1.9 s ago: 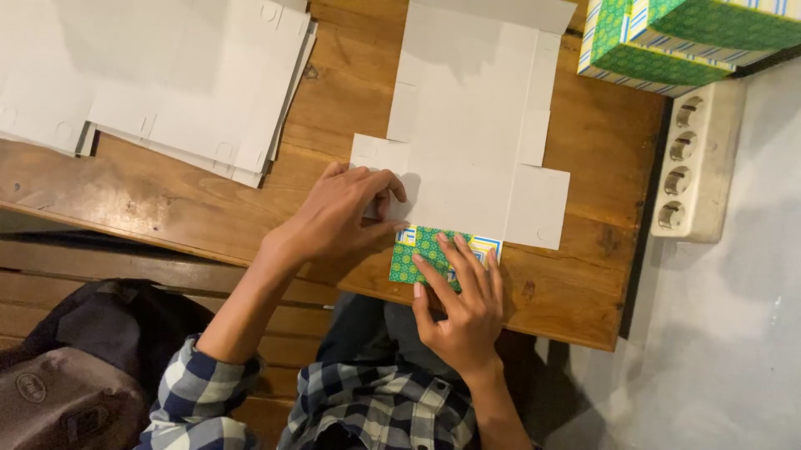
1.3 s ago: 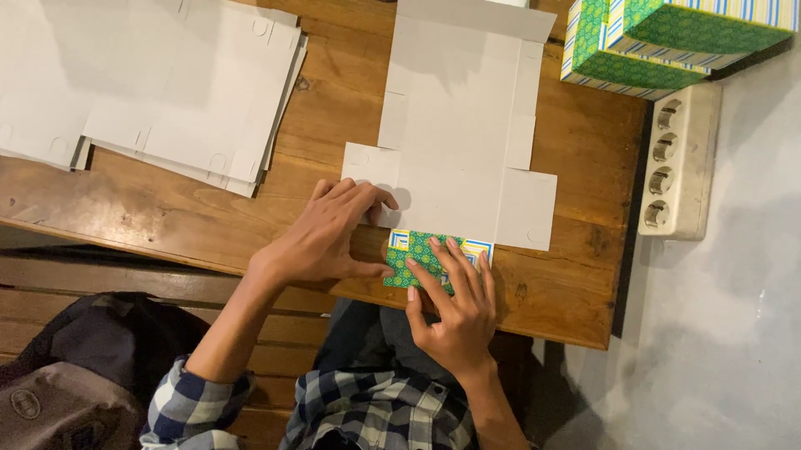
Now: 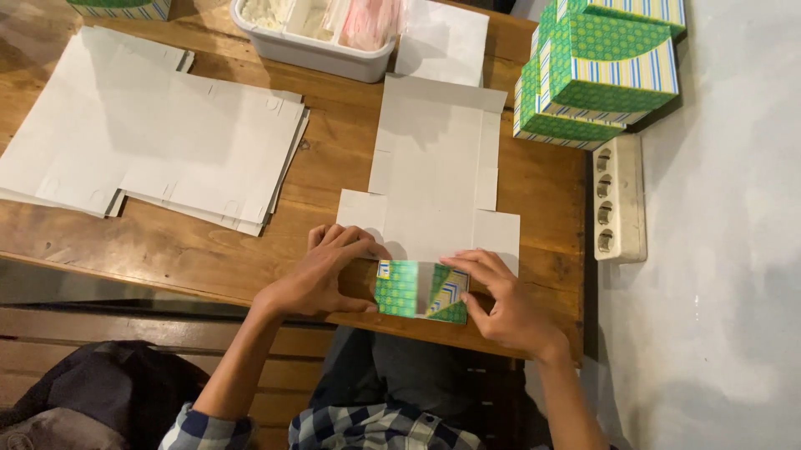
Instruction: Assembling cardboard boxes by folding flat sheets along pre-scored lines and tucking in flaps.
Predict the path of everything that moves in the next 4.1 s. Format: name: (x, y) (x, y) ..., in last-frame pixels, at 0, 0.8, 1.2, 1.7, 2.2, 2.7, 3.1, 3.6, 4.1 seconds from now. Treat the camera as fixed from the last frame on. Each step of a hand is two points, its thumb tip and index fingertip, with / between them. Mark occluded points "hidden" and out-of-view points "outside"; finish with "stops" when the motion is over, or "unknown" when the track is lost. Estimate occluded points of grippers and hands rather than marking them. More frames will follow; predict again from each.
green patterned cardboard box blank with white inside: (434, 200) (436, 193) (442, 183) (440, 184) (430, 200) stops
left hand: (379, 319)/(386, 263) (367, 299)/(357, 246) (378, 256)/(352, 242) (382, 248)/(349, 242) (378, 268)/(348, 218) (478, 342)/(480, 281) (475, 348)/(470, 279) (467, 354)/(444, 252) (460, 304)/(459, 280)
right hand: (465, 297)/(442, 263) (489, 294)/(507, 280) (492, 270)/(516, 274) (491, 272)/(508, 277) (488, 297)/(500, 289) (512, 286)/(512, 281) (529, 302)/(504, 276) (471, 304)/(465, 285) (480, 290)/(490, 269)

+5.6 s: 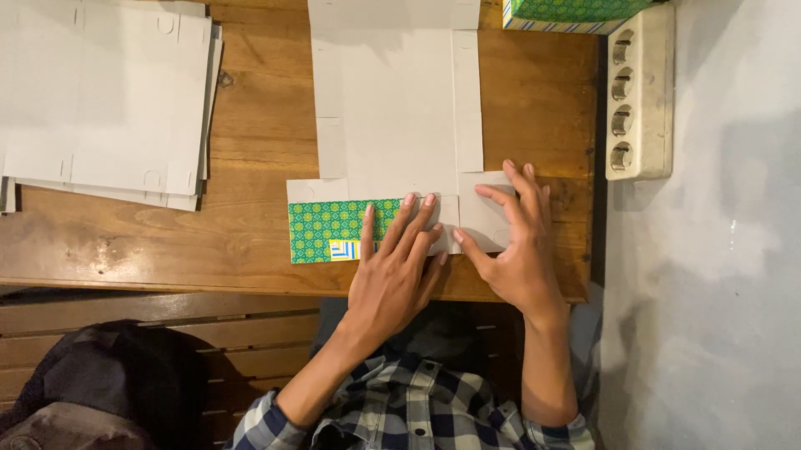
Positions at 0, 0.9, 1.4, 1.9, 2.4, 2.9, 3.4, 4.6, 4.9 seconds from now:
right hand: (455, 232)/(477, 192) (458, 203)/(487, 173) (454, 234)/(483, 183) (453, 253)/(481, 188) (454, 256)/(431, 204) (425, 279)/(375, 216) (416, 275)/(376, 216) (425, 278)/(386, 221) (426, 277)/(387, 221)

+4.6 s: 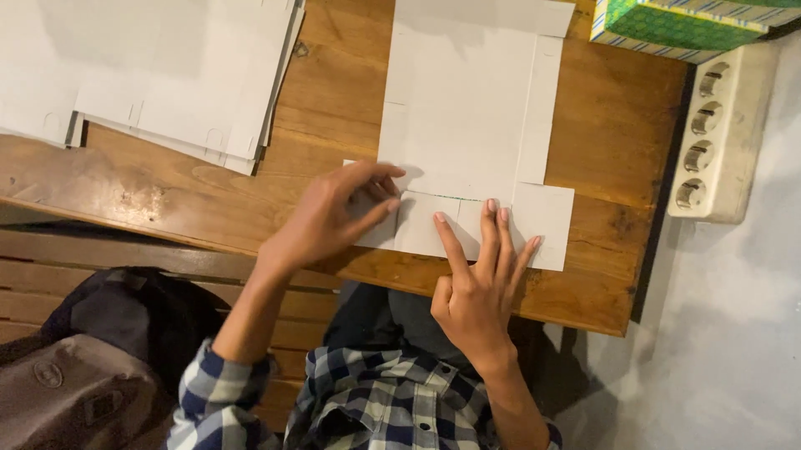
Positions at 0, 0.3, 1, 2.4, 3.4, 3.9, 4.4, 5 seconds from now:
green patterned cardboard box blank with white inside: (462, 138) (463, 136) (462, 136) (461, 135) (464, 135) (464, 136) (469, 142) (477, 147)
left hand: (397, 211)/(403, 177) (396, 199)/(397, 177) (395, 236)/(403, 178) (395, 223)/(406, 170) (393, 220)/(403, 168) (394, 207)/(408, 166) (444, 290)/(416, 179) (387, 274)/(390, 210)
right hand: (463, 279)/(435, 216) (464, 278)/(437, 216) (462, 279)/(436, 216) (463, 276)/(437, 215) (464, 278)/(438, 215) (463, 277)/(438, 213) (508, 261)/(514, 221) (515, 285)/(521, 237)

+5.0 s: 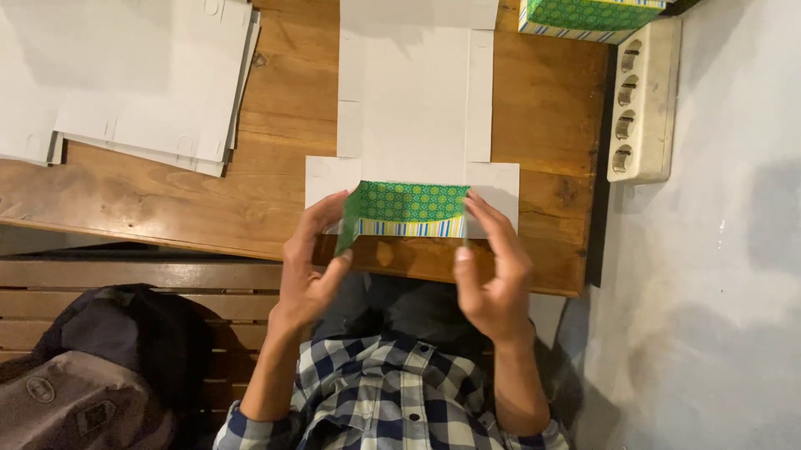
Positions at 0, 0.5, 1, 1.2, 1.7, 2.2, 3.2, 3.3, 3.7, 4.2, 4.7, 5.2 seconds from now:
green patterned cardboard box blank with white inside: (414, 127) (412, 127) (412, 128) (410, 128) (408, 127) (411, 149) (440, 208) (442, 207) (441, 199) (445, 198) (442, 197) (418, 195)
left hand: (350, 253)/(345, 192) (330, 249)/(342, 248) (336, 217)/(368, 179) (349, 211)/(379, 172) (344, 212)/(371, 181) (332, 277)/(341, 271) (415, 246)/(423, 206) (415, 245)/(425, 204) (427, 245)/(438, 201) (424, 246)/(438, 201) (422, 246)/(437, 200) (420, 250)/(415, 212)
right hand: (461, 247)/(463, 204) (534, 220)/(515, 230) (498, 188)/(472, 190) (486, 182)/(468, 164) (480, 183)/(467, 159) (535, 270)/(549, 248) (549, 222)/(552, 230) (557, 214)/(559, 221) (630, 197)/(567, 177) (546, 191)/(494, 169) (499, 212)/(468, 181) (471, 220)/(452, 177)

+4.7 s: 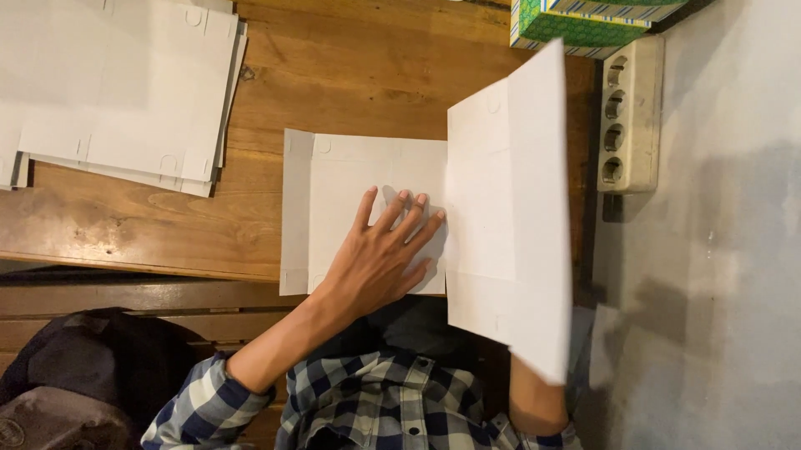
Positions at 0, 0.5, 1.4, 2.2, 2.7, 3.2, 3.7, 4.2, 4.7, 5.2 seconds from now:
green patterned cardboard box blank with white inside: (444, 215) (422, 215) (386, 220) (379, 213) (383, 204) (389, 196) stops
left hand: (424, 264)/(439, 218) (422, 268)/(416, 230) (369, 244)/(374, 182) (397, 244)/(400, 193) (448, 268)/(436, 193) (436, 238)/(444, 184) (441, 228)/(443, 186) (435, 227)/(435, 185) stops
right hand: (504, 231)/(470, 199) (482, 243)/(458, 199) (420, 255)/(433, 198) (390, 257)/(412, 204) (462, 251)/(456, 222) (450, 240)/(472, 240) (450, 235)/(473, 237) (454, 192)/(483, 190) (458, 145)/(484, 145) (456, 184)/(482, 172)

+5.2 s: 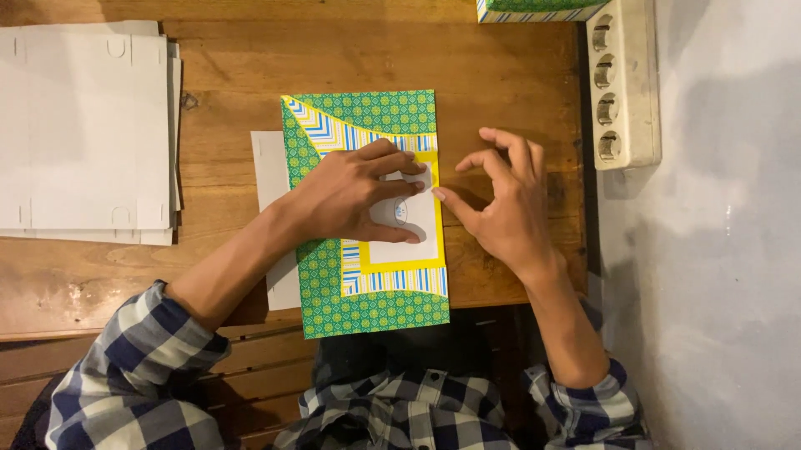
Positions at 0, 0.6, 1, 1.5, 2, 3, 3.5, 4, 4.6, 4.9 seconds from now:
right hand: (438, 189)/(464, 172) (437, 241)/(464, 218) (433, 256)/(458, 236) (432, 173)/(460, 156) (434, 198)/(462, 175) (433, 206)/(465, 167) (434, 156)/(465, 128) (440, 250)/(467, 217) (436, 193)/(459, 166) (434, 159)/(459, 137)

